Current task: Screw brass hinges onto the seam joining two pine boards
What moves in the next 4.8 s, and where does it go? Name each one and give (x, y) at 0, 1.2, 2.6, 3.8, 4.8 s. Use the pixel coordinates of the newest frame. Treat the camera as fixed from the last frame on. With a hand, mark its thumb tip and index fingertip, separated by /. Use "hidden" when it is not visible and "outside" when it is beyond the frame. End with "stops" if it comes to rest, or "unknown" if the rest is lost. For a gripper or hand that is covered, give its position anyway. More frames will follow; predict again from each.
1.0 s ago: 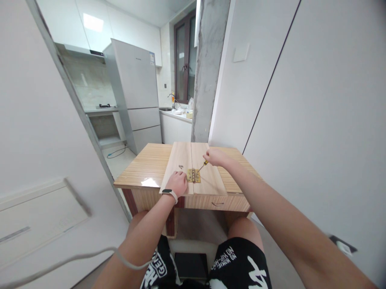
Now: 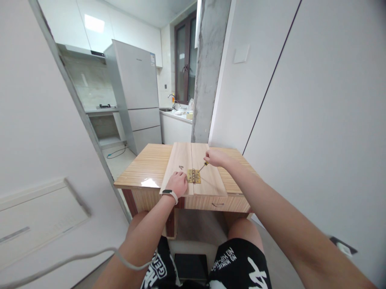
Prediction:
right hand: (205, 159)/(208, 161) (207, 164)/(205, 159) (198, 155)/(205, 159) (206, 161)/(206, 159) (206, 166)/(203, 159)

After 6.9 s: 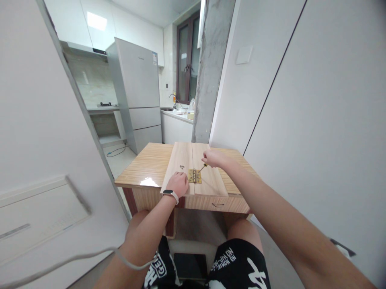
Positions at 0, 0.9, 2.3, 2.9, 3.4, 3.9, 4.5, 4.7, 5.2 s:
yellow and black screwdriver: (205, 165) (206, 165) (206, 167) (206, 167) (207, 167) (204, 166) (202, 165) (199, 168) (197, 167)
right hand: (202, 160)/(207, 162) (204, 158)/(207, 161) (205, 166)/(208, 163) stops

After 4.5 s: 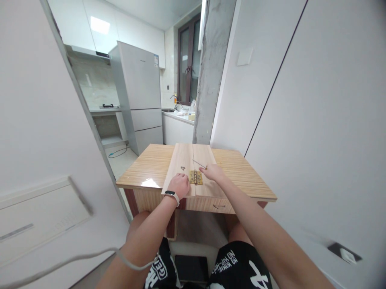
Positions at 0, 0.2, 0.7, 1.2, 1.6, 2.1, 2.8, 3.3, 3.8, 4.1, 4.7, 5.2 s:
yellow and black screwdriver: (203, 166) (200, 169) (198, 169) (195, 162) (185, 158) (186, 158) (198, 159) (200, 163) (197, 162) (198, 161) stops
left hand: (188, 180)/(188, 182) (188, 180)/(188, 182) (188, 180)/(188, 182) (187, 180)/(188, 181) (187, 179)/(187, 180) (187, 179)/(187, 180) (187, 179)/(188, 181) (187, 180)/(187, 181) (188, 179)/(188, 181) (200, 195)/(192, 179) (201, 196)/(192, 179) (203, 194)/(194, 178)
right hand: (199, 168)/(206, 172) (197, 171)/(203, 174) (196, 171)/(201, 173) (196, 167)/(196, 166) (186, 162)/(187, 162) (185, 162)/(186, 160) (198, 158)/(201, 153) (198, 162)/(200, 159) (195, 163)/(196, 158) (194, 162)/(196, 158) (195, 161)/(196, 158) (196, 160)/(197, 157)

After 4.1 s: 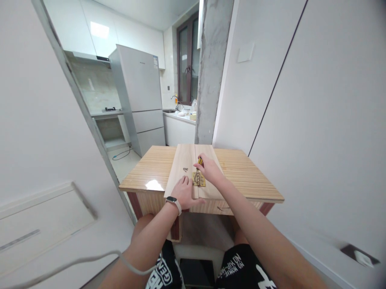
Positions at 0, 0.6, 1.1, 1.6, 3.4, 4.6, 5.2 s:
left hand: (203, 199)/(194, 182) (204, 200)/(195, 182) (206, 197)/(196, 181) (205, 197)/(197, 177) (199, 159)/(205, 154) stops
right hand: (195, 165)/(197, 161) (196, 164)/(198, 160) (198, 162)/(199, 159) (197, 161)/(198, 158) (207, 177)/(205, 175) stops

